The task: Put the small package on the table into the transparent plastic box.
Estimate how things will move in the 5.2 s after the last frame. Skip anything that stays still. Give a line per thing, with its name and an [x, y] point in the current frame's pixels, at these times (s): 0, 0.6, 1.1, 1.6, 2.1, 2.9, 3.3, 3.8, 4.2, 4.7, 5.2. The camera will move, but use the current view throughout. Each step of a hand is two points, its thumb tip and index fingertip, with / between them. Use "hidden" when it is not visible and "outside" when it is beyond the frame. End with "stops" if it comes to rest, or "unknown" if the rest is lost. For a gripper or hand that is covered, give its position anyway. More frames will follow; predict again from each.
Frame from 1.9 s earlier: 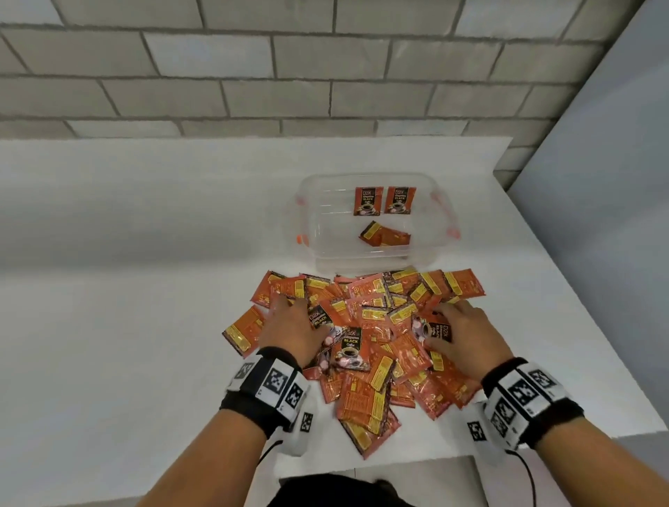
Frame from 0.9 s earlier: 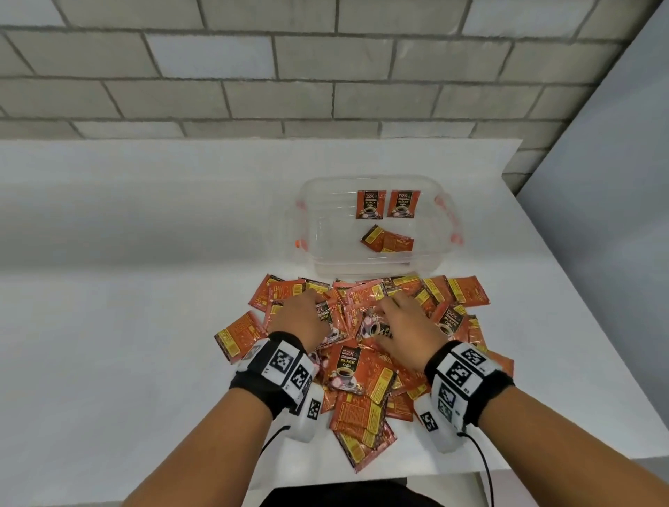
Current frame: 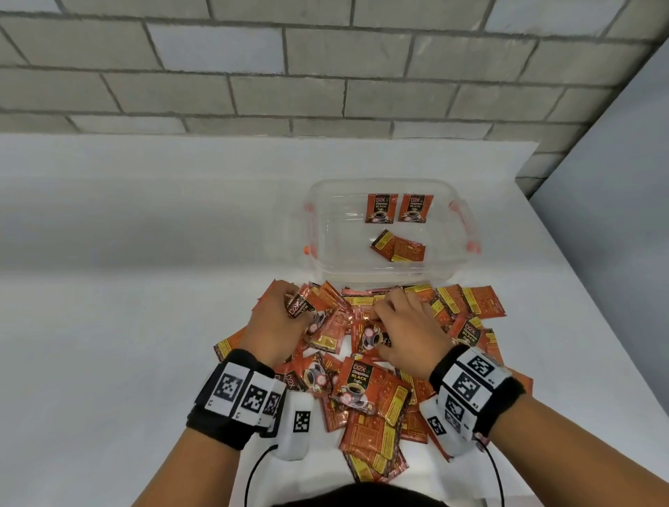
bunch of orange coffee sachets: [311, 308] [347, 230] [369, 253] [363, 254] [363, 254] [363, 254] [363, 254] hidden hidden hidden hidden
bunch of orange coffee sachets: [370, 332] [419, 227] [399, 247] [402, 245] [402, 245] [402, 245] [402, 245] hidden hidden hidden hidden
bunch of orange coffee sachets: hidden hidden hidden [325, 316] [332, 310] [330, 303] [329, 302] [323, 244] [362, 236] [350, 247] [350, 247]
bunch of orange coffee sachets: hidden hidden hidden [371, 332] [373, 331] [358, 317] [357, 315] [416, 236] [397, 237] [394, 242] [394, 242]
left hand: [313, 308]/[303, 293] [343, 221]/[341, 215] [382, 223]/[361, 205] [321, 306]/[312, 290] [330, 326]/[320, 290] [327, 314]/[318, 276] [327, 312]/[320, 287] [332, 253]/[313, 234] [364, 241]/[354, 229] [305, 263]/[301, 258] [236, 382]/[218, 370]
right hand: [371, 341]/[370, 311] [427, 220]/[431, 206] [404, 226]/[416, 211] [394, 331]/[399, 304] [379, 331]/[386, 309] [367, 318]/[367, 290] [367, 316]/[368, 286] [422, 232]/[416, 223] [405, 236]/[397, 227] [404, 247]/[407, 227] [282, 341]/[277, 323]

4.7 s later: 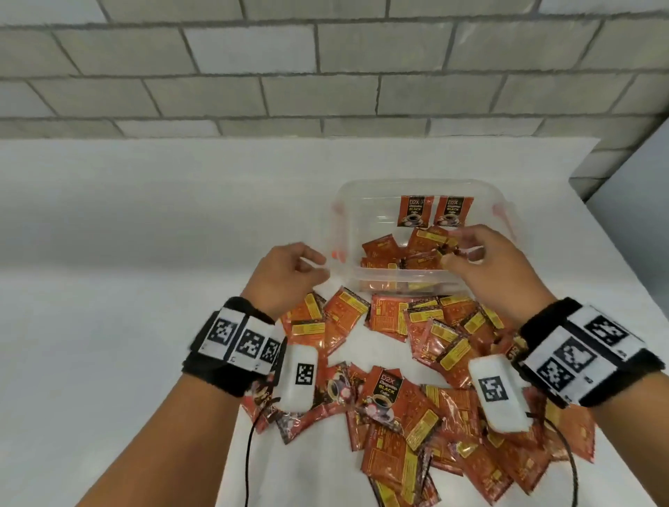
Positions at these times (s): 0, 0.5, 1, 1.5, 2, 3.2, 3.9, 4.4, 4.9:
bunch of orange coffee sachets: hidden [268, 372] [267, 378] [260, 382] [263, 357] [314, 322] [299, 296] [392, 251] [381, 256]
bunch of orange coffee sachets: hidden [303, 357] [306, 370] [311, 360] [313, 355] [370, 291] [430, 247] stops
left hand: [333, 267]/[328, 263] [259, 388]/[240, 375] [267, 398]/[242, 374] [257, 406]/[230, 346] [251, 361]/[237, 328] [310, 315]/[308, 291] [291, 291]/[287, 290] [401, 233]/[385, 204] [298, 306]/[284, 282]
right hand: [441, 253]/[445, 231] [305, 349]/[302, 329] [306, 400]/[295, 371] [310, 376]/[305, 322] [310, 374]/[305, 325] [357, 313]/[359, 269] [457, 232]/[472, 207] [442, 344]/[444, 318] [442, 375]/[430, 330]

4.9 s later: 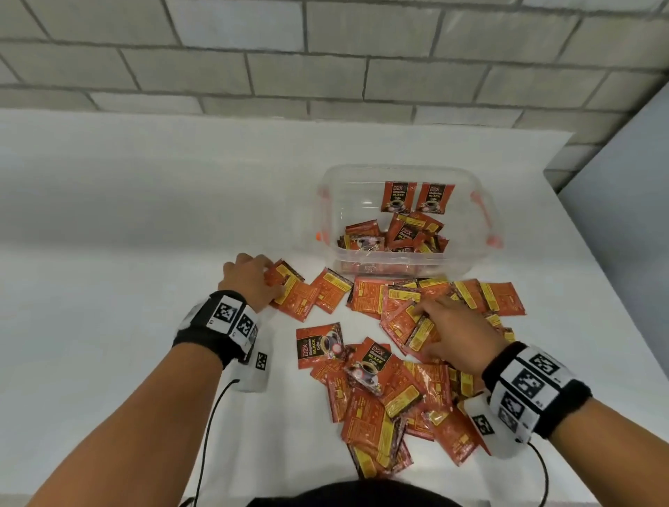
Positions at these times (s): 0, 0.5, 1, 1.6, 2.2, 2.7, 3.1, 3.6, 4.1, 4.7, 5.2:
bunch of orange coffee sachets: [291, 291] [265, 289] [315, 327] [309, 328] [311, 327] [305, 237] [365, 218] [353, 229] stops
bunch of orange coffee sachets: [412, 327] [408, 320] [399, 325] [385, 353] [367, 357] [401, 272] [415, 218] [391, 224] stops
bunch of orange coffee sachets: hidden hidden hidden hidden hidden hidden hidden [331, 287] [339, 287] [344, 298] [378, 310]
bunch of orange coffee sachets: hidden hidden hidden hidden hidden hidden hidden [395, 304] [386, 308] [485, 303] [478, 340]
left hand: [282, 287]/[268, 264] [250, 276]/[248, 268] [328, 317]/[311, 299] [314, 343]/[309, 320] [306, 335]/[295, 311] [305, 241]/[301, 225] [363, 213]/[357, 220] [333, 233]/[331, 235] [338, 295]/[320, 274] [350, 311]/[343, 287] [374, 322]/[365, 293]
right hand: [419, 352]/[409, 310] [417, 322]/[408, 301] [397, 339]/[409, 303] [377, 367]/[383, 323] [366, 375]/[365, 326] [401, 283]/[403, 263] [415, 209]/[414, 209] [422, 231]/[420, 219] [380, 324]/[392, 280] [478, 306]/[491, 284] [470, 348]/[479, 309]

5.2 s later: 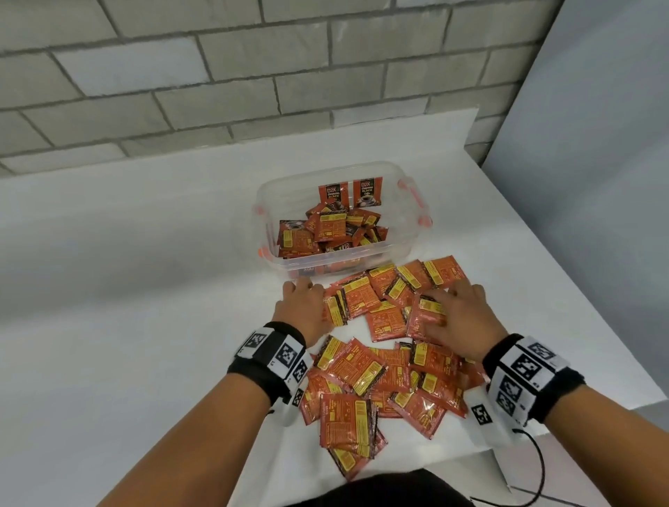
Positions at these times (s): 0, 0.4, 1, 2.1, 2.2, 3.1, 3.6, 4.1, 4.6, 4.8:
bunch of orange coffee sachets: [333, 308] [333, 305] [331, 304] [361, 359] [361, 358] [357, 343] [294, 231] [315, 235] [307, 239] [307, 239]
bunch of orange coffee sachets: [426, 315] [438, 310] [489, 353] [437, 349] [436, 350] [432, 343] [407, 246] [346, 231] [346, 237] [346, 237]
left hand: [332, 321]/[320, 295] [332, 322]/[322, 272] [331, 322]/[314, 289] [360, 381]/[367, 331] [362, 378]/[367, 327] [361, 364]/[359, 325] [294, 243]/[284, 221] [317, 242]/[304, 234] [325, 239]/[322, 233] [359, 290]/[358, 285]
right hand: [421, 323]/[424, 286] [428, 318]/[431, 287] [484, 367]/[482, 336] [427, 369]/[429, 332] [428, 371]/[430, 332] [428, 365]/[421, 323] [411, 250]/[404, 231] [345, 233]/[351, 207] [398, 219]/[401, 217] [415, 279]/[411, 274]

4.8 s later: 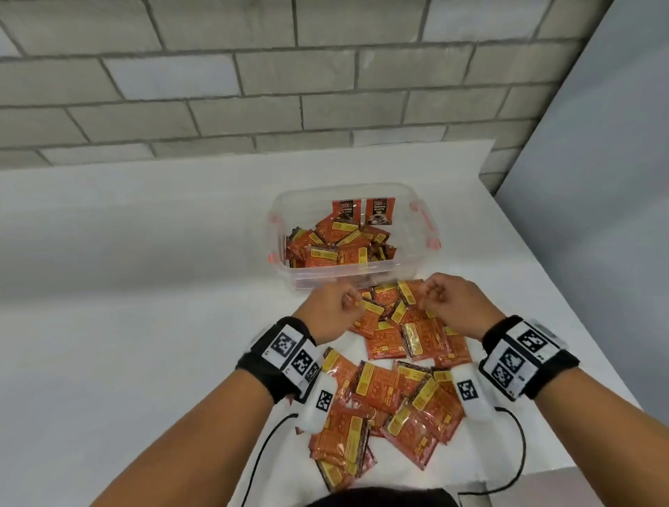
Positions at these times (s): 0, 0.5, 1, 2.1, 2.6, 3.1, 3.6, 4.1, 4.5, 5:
bunch of orange coffee sachets: [367, 316] [373, 317] [359, 311] [401, 319] [373, 314] [424, 309] [427, 307] [322, 245] [323, 232] [305, 237]
bunch of orange coffee sachets: [421, 337] [427, 347] [432, 349] [449, 340] [457, 332] [452, 329] [461, 332] [427, 260] [352, 225] [335, 225]
left hand: [363, 305]/[362, 301] [354, 325]/[364, 294] [356, 324]/[343, 314] [405, 327]/[380, 301] [381, 321]/[370, 299] [419, 312]/[409, 291] [417, 311]/[415, 285] [330, 233]/[325, 231] [319, 243]/[308, 226] [313, 248]/[308, 227]
right hand: [419, 300]/[415, 295] [414, 306]/[398, 278] [436, 359]/[421, 325] [450, 359]/[460, 328] [450, 349]/[456, 305] [446, 345]/[459, 315] [464, 335]/[464, 320] [438, 253]/[429, 246] [357, 215]/[359, 199] [408, 235]/[405, 222]

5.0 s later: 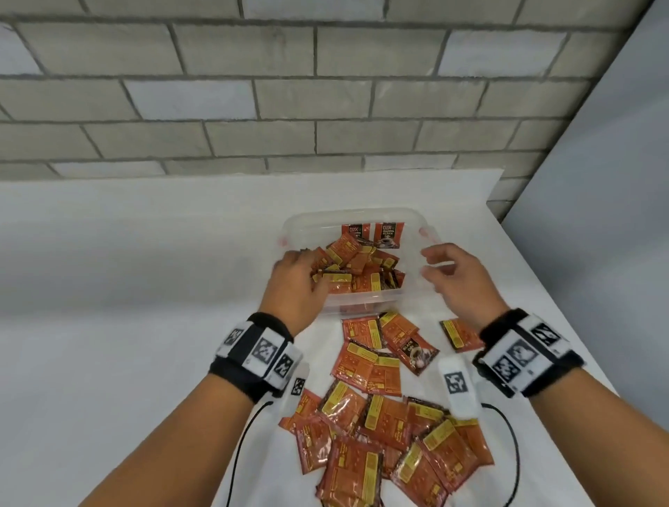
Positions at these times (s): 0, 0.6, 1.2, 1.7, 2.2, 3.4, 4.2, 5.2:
bunch of orange coffee sachets: [356, 364] [370, 365] [364, 349] [370, 340] [370, 339] [407, 343] [394, 336] [317, 270]
bunch of orange coffee sachets: [460, 335] [458, 345] [424, 352] [392, 340] [392, 343] [432, 355] [463, 338] [363, 271]
left hand: [326, 276]/[320, 253] [373, 371]/[355, 333] [363, 364]/[353, 323] [370, 354]/[351, 319] [374, 356]/[349, 318] [398, 366]/[392, 329] [390, 337]/[386, 318] [304, 269]/[295, 248]
right hand: [422, 266]/[419, 253] [456, 338]/[451, 310] [422, 349]/[421, 329] [376, 372]/[384, 335] [379, 371]/[386, 361] [421, 363]/[435, 342] [453, 332]/[460, 323] [368, 266]/[370, 254]

